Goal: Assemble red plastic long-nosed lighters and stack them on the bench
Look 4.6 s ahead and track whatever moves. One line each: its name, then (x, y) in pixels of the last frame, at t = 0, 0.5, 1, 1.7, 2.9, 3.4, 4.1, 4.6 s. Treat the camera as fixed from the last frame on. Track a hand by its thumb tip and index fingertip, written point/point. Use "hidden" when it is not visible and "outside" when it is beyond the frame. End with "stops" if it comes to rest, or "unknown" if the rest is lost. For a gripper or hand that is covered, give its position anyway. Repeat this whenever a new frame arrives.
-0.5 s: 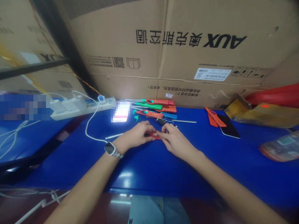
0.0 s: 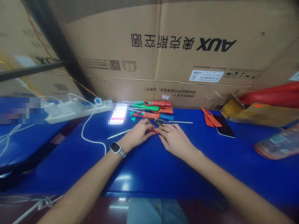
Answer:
small igniter with thin white wire: hidden hidden hidden hidden hidden (170, 120) (165, 112) (157, 118)
left hand: (155, 132)/(156, 130) (155, 134)/(155, 126) (141, 120)/(142, 121) (129, 118)/(131, 118) (138, 122)/(139, 124) (149, 121)/(149, 124) (156, 112)/(155, 111) (154, 108)/(150, 118)
right hand: (160, 136)/(156, 132) (162, 135)/(159, 130) (159, 125)/(155, 126) (133, 122)/(135, 121) (151, 115)/(151, 117) (171, 120)/(170, 121) (170, 117)/(169, 120) (162, 127)/(162, 124)

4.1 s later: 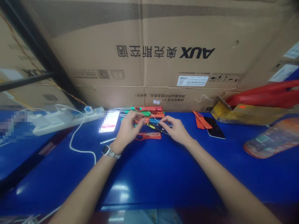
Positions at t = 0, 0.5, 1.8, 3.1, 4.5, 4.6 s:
red lighter body half with metal nozzle: (149, 136) (149, 136) (149, 136) (148, 138) (139, 139) (140, 139)
small igniter with thin white wire: (154, 118) (145, 125) (146, 128) (146, 134) (131, 134) (131, 135)
left hand: (145, 119)/(144, 118) (142, 115)/(138, 125) (149, 135)/(146, 127) (144, 136)/(145, 137) (126, 140)/(130, 138) (126, 140)/(130, 138)
right hand: (159, 123)/(159, 125) (151, 133)/(152, 130) (151, 128)/(151, 135) (151, 139)/(146, 137) (134, 132)/(131, 135) (136, 132)/(133, 135)

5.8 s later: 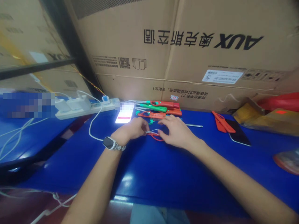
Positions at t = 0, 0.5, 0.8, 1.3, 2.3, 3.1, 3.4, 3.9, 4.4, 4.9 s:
red lighter body half with metal nozzle: (156, 136) (158, 138) (157, 138) (158, 137) (165, 135) (165, 135) (165, 135) (165, 135) (165, 135) (161, 135)
small green plastic trigger: (151, 122) (151, 122) (151, 122) (151, 122) (150, 122) (166, 126) (164, 126) (167, 126) (152, 133) (159, 129)
left hand: (143, 134)/(148, 134) (144, 134)/(149, 135) (146, 136)/(149, 136) (148, 135)/(152, 135) (145, 119)/(149, 120) (166, 125)/(163, 127) (166, 133)/(166, 125) (165, 126)/(167, 125) (152, 128)/(159, 132) (153, 124)/(162, 124)
right hand: (159, 131)/(158, 126) (157, 142)/(155, 134) (157, 143)/(153, 135) (159, 142)/(153, 134) (154, 121)/(150, 122) (164, 129)/(165, 124) (166, 126)/(166, 122) (168, 122)/(170, 131) (166, 129)/(166, 133) (161, 133)/(161, 135)

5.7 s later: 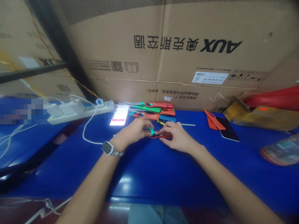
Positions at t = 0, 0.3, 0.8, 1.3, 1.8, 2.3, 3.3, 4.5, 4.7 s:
small green plastic trigger: (152, 132) (153, 132) (154, 133) (154, 134) (153, 133) (154, 134) hidden (160, 135) (160, 135)

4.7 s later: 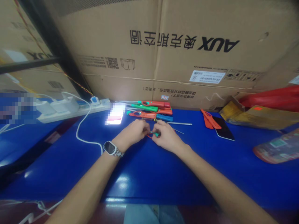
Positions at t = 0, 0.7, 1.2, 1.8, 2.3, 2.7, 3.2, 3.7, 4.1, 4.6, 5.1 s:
small green plastic trigger: (156, 134) (157, 132) (153, 130) (154, 128) (154, 130) (157, 132) stops
left hand: (146, 131)/(149, 134) (149, 135)/(148, 135) (150, 130)/(151, 132) (151, 126)/(149, 129) (149, 129)/(153, 130) (149, 129)/(151, 132) (148, 129)/(151, 132) stops
right hand: (155, 136)/(154, 136) (156, 134)/(154, 135) (157, 132)/(156, 134) (157, 129)/(157, 132) (157, 132)/(156, 133) (156, 133)/(155, 133) (156, 132)/(155, 132) (156, 133)/(155, 132) (155, 130)/(155, 132) stops

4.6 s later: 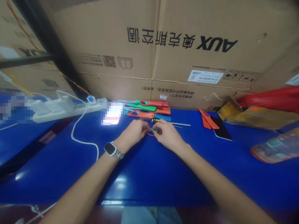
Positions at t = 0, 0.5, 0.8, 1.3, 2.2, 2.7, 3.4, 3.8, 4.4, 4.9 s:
red lighter body half with metal nozzle: (151, 133) (150, 133) (151, 133) (156, 132) stops
left hand: (145, 129)/(149, 131) (144, 130)/(149, 132) (144, 130)/(148, 132) (150, 132)/(152, 128) (151, 128)/(152, 130) (150, 129)/(152, 131) (150, 128)/(151, 130) (149, 127)/(150, 130) (151, 128)/(152, 131) (152, 129)/(153, 131)
right hand: (155, 131)/(152, 131) (156, 130)/(153, 134) (156, 131)/(153, 133) (161, 133)/(154, 127) (162, 133)/(158, 128) (162, 134)/(159, 131) stops

